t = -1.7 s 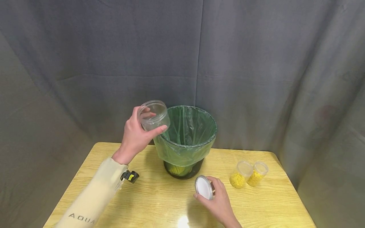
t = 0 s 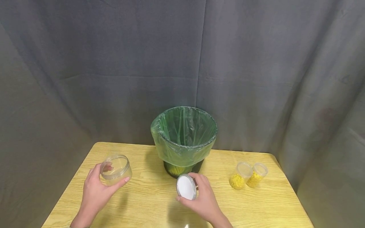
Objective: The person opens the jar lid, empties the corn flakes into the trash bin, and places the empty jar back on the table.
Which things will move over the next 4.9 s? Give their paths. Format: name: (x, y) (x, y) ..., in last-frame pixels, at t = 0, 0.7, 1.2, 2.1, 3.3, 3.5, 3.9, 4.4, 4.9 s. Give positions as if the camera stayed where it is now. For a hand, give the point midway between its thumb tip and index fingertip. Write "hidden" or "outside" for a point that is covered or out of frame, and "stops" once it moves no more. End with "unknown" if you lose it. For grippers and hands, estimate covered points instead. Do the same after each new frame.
empty wide clear jar: (116, 170) (111, 181) (107, 189) (109, 195) stops
silver lid with white liner: (186, 187) (161, 182) (144, 182) (137, 206) stops
left hand: (124, 169) (119, 179) (116, 183) (116, 190) (115, 179) (118, 176) (127, 175) (138, 177) (149, 180)
right hand: (183, 183) (162, 178) (148, 179) (141, 202) (145, 188) (147, 184) (154, 181) (167, 177) (184, 173)

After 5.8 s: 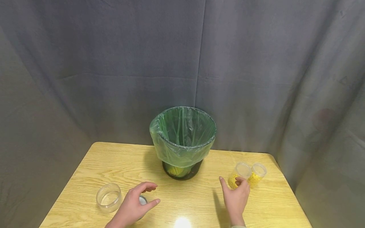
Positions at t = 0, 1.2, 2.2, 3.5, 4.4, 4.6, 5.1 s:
clear jar of corn flakes: (239, 176) (238, 173) (228, 170) (208, 173) (184, 189) (182, 191) (177, 196)
translucent plastic lid: (244, 169) (241, 166) (231, 162) (209, 162) (181, 178) (178, 180) (173, 184)
left hand: (160, 188) (176, 188) (176, 184) (178, 177) (181, 175) (182, 176) (181, 181)
right hand: (226, 174) (234, 170) (224, 168) (205, 169) (182, 183) (179, 186) (175, 190)

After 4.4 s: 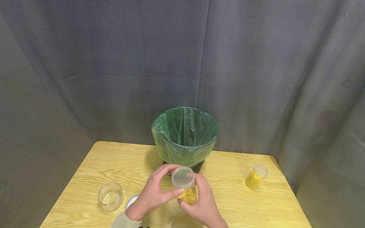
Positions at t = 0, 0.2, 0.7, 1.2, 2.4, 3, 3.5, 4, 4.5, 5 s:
clear jar of corn flakes: (186, 189) (183, 191) (179, 195) (177, 195) (178, 189) (182, 187) stops
translucent plastic lid: (183, 177) (180, 180) (174, 183) (174, 183) (173, 176) (181, 174) stops
right hand: (183, 183) (180, 185) (177, 190) (173, 191) (174, 184) (176, 181) stops

